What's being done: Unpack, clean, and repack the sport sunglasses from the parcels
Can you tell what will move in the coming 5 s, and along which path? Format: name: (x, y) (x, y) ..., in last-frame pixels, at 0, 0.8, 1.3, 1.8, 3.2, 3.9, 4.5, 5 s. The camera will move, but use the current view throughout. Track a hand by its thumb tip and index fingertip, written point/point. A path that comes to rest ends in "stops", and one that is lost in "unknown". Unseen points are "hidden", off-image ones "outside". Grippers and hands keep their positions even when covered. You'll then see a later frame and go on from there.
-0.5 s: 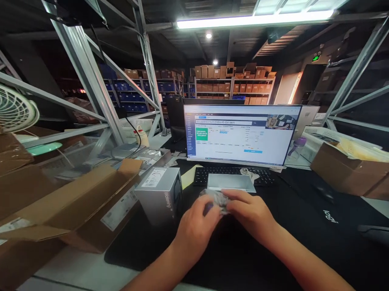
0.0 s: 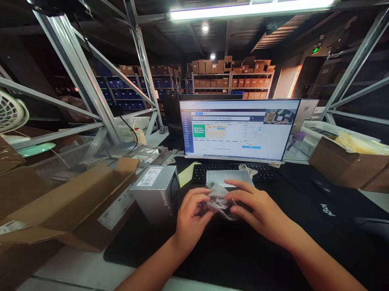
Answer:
grey drawstring pouch: (220, 201) (219, 207) (222, 210) (232, 191) (207, 214) (193, 230) stops
pink sport sunglasses: hidden hidden hidden hidden (247, 175) (237, 185) (239, 195) (240, 194)
left hand: (214, 207)/(211, 202) (209, 203)/(211, 203) (211, 210)/(219, 207) (204, 194)/(206, 181) (206, 219)/(199, 193) (238, 190)/(226, 188) (226, 202)/(239, 186) (221, 202)/(236, 184)
right hand: (231, 209)/(223, 202) (234, 210)/(230, 214) (237, 209)/(229, 205) (256, 182)/(251, 181) (267, 166)/(266, 166) (249, 188)/(248, 183) (249, 192)/(245, 172) (272, 166)/(268, 161)

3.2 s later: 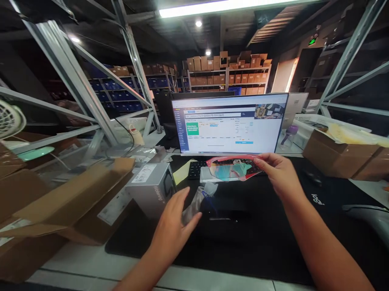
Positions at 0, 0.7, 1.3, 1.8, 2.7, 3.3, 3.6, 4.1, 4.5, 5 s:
grey drawstring pouch: (196, 205) (180, 215) stops
pink sport sunglasses: (234, 168) (223, 178) (224, 186) (226, 186) (210, 179) (205, 170) (206, 172) (211, 172) (220, 176) (220, 175)
light grey cleaning cloth: (240, 165) (240, 165) (240, 165) (240, 165) (250, 165) (263, 171) (257, 178) (231, 170) (229, 191) (232, 194)
left hand: (197, 210)/(191, 187) (223, 182)/(213, 180) (213, 194)/(225, 178) (209, 194)/(223, 176) (203, 186)/(208, 168) (202, 180)/(206, 164) (203, 183)/(209, 165) (205, 182)/(208, 164) (211, 189)/(214, 166) (212, 188)/(215, 168)
right hand: (252, 159)/(253, 159) (234, 179)/(234, 176) (233, 183)/(230, 165) (258, 159)/(256, 155) (259, 156)/(258, 157) (273, 158)/(274, 160) (267, 157)/(267, 161) (244, 164)/(238, 166) (218, 195)/(230, 192) (222, 198)/(240, 192)

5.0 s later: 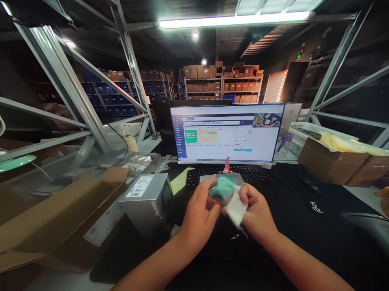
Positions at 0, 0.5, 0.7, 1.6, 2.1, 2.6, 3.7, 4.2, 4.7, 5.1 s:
pink sport sunglasses: (223, 188) (229, 185) (227, 189) (223, 194) (228, 199) (237, 211) (235, 200) (231, 200) (228, 199) (223, 194)
light grey cleaning cloth: (236, 208) (241, 199) (229, 208) (232, 214) (237, 209) (241, 220) (245, 212) (232, 211) (233, 206) (250, 191)
left hand: (215, 202)/(218, 180) (221, 206)/(231, 186) (221, 206)/(224, 184) (213, 208)/(219, 177) (215, 210)/(226, 179) (219, 223)/(235, 189) (219, 217)/(230, 182) (219, 215)/(229, 183) (216, 213)/(230, 182) (209, 204)/(222, 176)
right hand: (227, 214)/(246, 206) (240, 193)/(259, 201) (232, 209)/(248, 213) (230, 208)/(233, 195) (233, 204)/(230, 209) (225, 214)/(235, 210) (237, 195)/(236, 190) (225, 211)/(234, 197) (225, 204)/(230, 190) (248, 181)/(245, 175)

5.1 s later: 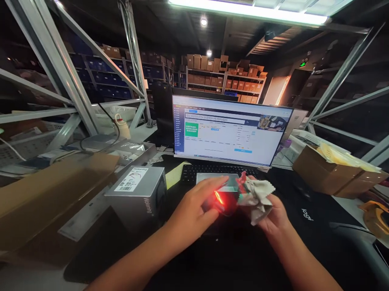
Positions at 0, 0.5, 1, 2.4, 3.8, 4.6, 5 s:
pink sport sunglasses: (228, 198) (224, 202) (231, 187) (222, 222) (220, 197) (241, 194) (240, 196)
light grey cleaning cloth: (257, 198) (239, 185) (227, 207) (237, 223) (227, 221) (263, 207) (243, 220)
left hand: (210, 208)/(229, 179) (213, 206)/(230, 181) (215, 202)/(230, 184) (213, 206)/(223, 200) (219, 223)/(218, 189) (212, 208)/(234, 200) (233, 210)/(229, 206)
right hand: (256, 187)/(251, 180) (243, 210)/(229, 206) (223, 223)/(207, 218) (231, 224)/(239, 218) (229, 222)/(235, 234) (260, 194)/(266, 197) (236, 227)/(249, 220)

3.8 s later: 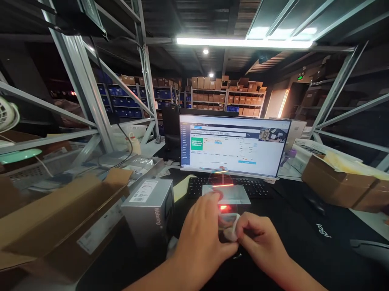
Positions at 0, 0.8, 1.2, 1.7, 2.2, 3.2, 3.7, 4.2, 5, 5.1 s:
pink sport sunglasses: (225, 206) (244, 202) (243, 204) (248, 199) (250, 200) (238, 196) (233, 188) (235, 200) stops
light grey cleaning cloth: (232, 230) (265, 214) (247, 227) (267, 213) (253, 200) (284, 189) (246, 203) (256, 192) (272, 204) (268, 197)
left hand: (225, 233)/(222, 197) (217, 217)/(238, 209) (237, 218)/(234, 214) (229, 214)/(236, 216) (233, 222)/(238, 226) (221, 205)/(227, 204) (223, 208)/(229, 203) (225, 211)/(233, 209) (227, 212)/(230, 207) (226, 211)/(229, 209)
right hand: (234, 231)/(240, 242) (260, 201)/(268, 206) (239, 233)/(253, 228) (267, 203)/(266, 194) (249, 208)/(249, 200) (280, 188)/(283, 185) (249, 220)/(239, 212) (260, 205)/(254, 195) (274, 208)/(273, 209) (272, 194)/(277, 195)

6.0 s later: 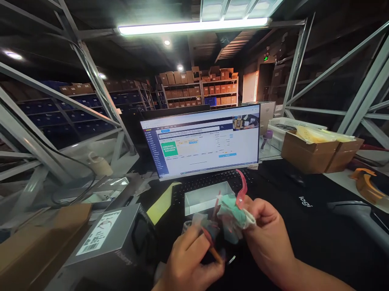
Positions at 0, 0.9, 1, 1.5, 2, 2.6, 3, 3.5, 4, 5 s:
pink sport sunglasses: (224, 217) (221, 213) (222, 213) (228, 218) (225, 225) (219, 213) (216, 212) (217, 209) (219, 217) (226, 222)
light grey cleaning cloth: (236, 218) (232, 214) (234, 217) (236, 218) (228, 233) (235, 224) (245, 195) (230, 218) (240, 200) (267, 185)
left hand: (215, 246)/(219, 246) (213, 239)/(214, 243) (214, 239)/(213, 245) (217, 249)/(219, 253) (212, 253)/(214, 260) (210, 236)/(212, 245) (206, 231)/(213, 236) (209, 232)/(217, 227) (210, 235)/(216, 235) (209, 242)/(218, 242)
right hand: (235, 219)/(249, 225) (233, 203)/(229, 194) (235, 204)/(227, 193) (236, 218)/(251, 227) (241, 239)/(240, 266) (233, 213)/(240, 207) (248, 189)/(252, 186) (234, 232)/(217, 231) (241, 210)/(232, 218) (273, 166)/(274, 162)

